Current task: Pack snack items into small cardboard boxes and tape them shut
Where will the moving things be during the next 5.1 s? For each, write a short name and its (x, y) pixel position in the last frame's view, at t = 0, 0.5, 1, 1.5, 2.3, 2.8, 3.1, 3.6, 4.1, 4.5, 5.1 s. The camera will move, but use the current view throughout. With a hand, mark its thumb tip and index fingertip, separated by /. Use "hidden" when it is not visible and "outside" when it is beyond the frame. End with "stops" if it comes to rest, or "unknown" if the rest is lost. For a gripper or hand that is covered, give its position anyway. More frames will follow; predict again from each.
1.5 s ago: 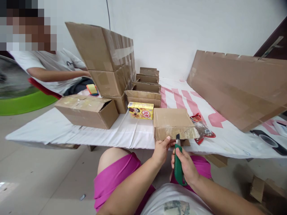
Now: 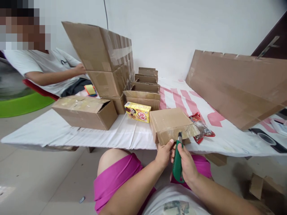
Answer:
green utility knife: (178, 159) (190, 160) (195, 159) (186, 130) (189, 136) (189, 137) (191, 136) (201, 137) (190, 157) (188, 160) (198, 158)
left hand: (174, 139)/(175, 148) (174, 139)/(176, 137) (172, 137)/(174, 136) (174, 139)/(175, 136) (173, 139)/(175, 139) (174, 139)/(173, 139) (173, 138)/(173, 138) (171, 136)/(172, 136) (172, 137)/(171, 139) (172, 137)/(172, 138) (168, 135)/(171, 137)
right hand: (179, 143)/(174, 150) (187, 140)/(184, 146) (189, 148)/(187, 154) (181, 132)/(184, 131) (187, 137)/(187, 136) (188, 139)/(186, 136) (190, 138)/(188, 135) (196, 139)/(196, 137) (186, 148)/(188, 148) (184, 149)/(186, 150) (192, 155)/(196, 147)

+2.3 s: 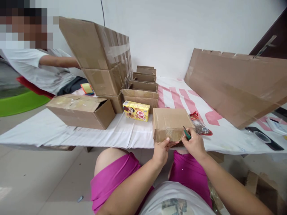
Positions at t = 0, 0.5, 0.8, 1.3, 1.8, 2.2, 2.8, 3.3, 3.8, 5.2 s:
green utility knife: (187, 134) (187, 136) (189, 135) (199, 135) (188, 155) (186, 159) (196, 156) (190, 150) (190, 160) (233, 149)
left hand: (171, 138)/(173, 138) (171, 138)/(171, 137) (171, 137)/(171, 137) (169, 135)/(169, 135) (170, 136)/(169, 138) (170, 136)/(170, 136) (166, 133)/(169, 135) (187, 137)/(184, 137) (182, 137)/(180, 137) (180, 136)/(178, 139)
right hand: (184, 136)/(184, 135) (185, 138)/(184, 135) (188, 137)/(186, 134) (194, 138)/(194, 135) (184, 146)/(186, 147) (181, 148)/(184, 149) (190, 153)/(193, 145) (190, 148)/(184, 141) (187, 158)/(181, 158) (224, 147)/(222, 144)

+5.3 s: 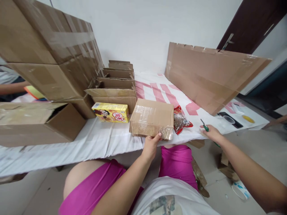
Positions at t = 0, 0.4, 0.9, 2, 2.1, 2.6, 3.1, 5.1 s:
green utility knife: (208, 131) (170, 147) (159, 150) (161, 154) (160, 155) (166, 145) (154, 148) hidden
small cardboard box with torn flap: (152, 119) (152, 119) (152, 119) (152, 122) (152, 122) (152, 123) (151, 122) (108, 123)
left hand: (162, 133)/(161, 135) (161, 134)/(161, 132) (161, 136)/(159, 129) (166, 142)/(163, 131) (167, 143)/(164, 133) (167, 144)/(164, 131) (165, 143)/(163, 131) (147, 137)/(148, 132)
right hand: (201, 130)/(200, 127) (174, 145)/(170, 142) (165, 149)/(162, 142) (171, 144)/(168, 143) (172, 144)/(167, 143) (175, 138)/(169, 132) (172, 143)/(162, 128) unknown

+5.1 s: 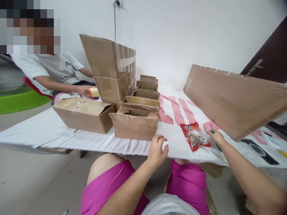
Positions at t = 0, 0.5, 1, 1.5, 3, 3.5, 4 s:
small cardboard box with torn flap: (135, 124) (135, 124) (135, 124) (135, 124) (142, 110) (142, 104) (142, 102)
red snack bag: (195, 136) (206, 136) (205, 175) (209, 119) (176, 143) (173, 144) (172, 144)
small open cardboard box: (141, 105) (141, 105) (141, 105) (141, 105) (141, 105) (148, 91) (149, 89)
small open cardboard box: (146, 95) (146, 95) (146, 95) (146, 95) (146, 95) (151, 84) (151, 82)
left hand: (165, 145)/(167, 140) (169, 152)/(170, 149) (179, 163)/(174, 145) (186, 112)/(182, 109) (146, 127)/(144, 120) (147, 118)/(144, 113) (151, 116)/(147, 112)

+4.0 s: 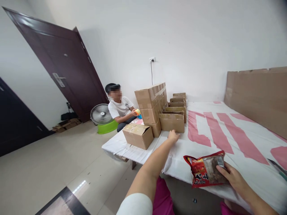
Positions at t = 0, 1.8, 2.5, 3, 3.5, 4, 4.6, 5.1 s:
red snack bag: (207, 170) (170, 138) stops
long taped cardboard box: (138, 136) (138, 138) hidden hidden (163, 168) (199, 167) (200, 166) (206, 171)
left hand: (181, 135)/(178, 131) (125, 133)/(124, 131) unknown
right hand: (216, 166)/(212, 161) (214, 168)/(213, 167) (214, 168)/(212, 168) (214, 168)/(212, 168) (213, 169)/(212, 168) (231, 161)/(227, 164) (230, 162)/(227, 168) (228, 165)/(227, 167)

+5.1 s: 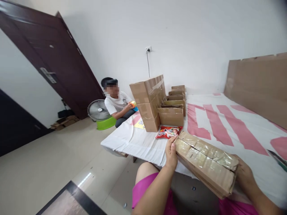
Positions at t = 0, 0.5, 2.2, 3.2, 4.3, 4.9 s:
green utility knife: (279, 159) (279, 159) (279, 159) (272, 165) (168, 148) (176, 151)
long taped cardboard box: (205, 164) (205, 161) (211, 156) (207, 156) stops
left hand: (173, 143)/(177, 138) (173, 147)/(177, 139) (186, 156)/(185, 146) (184, 152)/(184, 145) (184, 153)/(188, 147) (184, 152)/(188, 148)

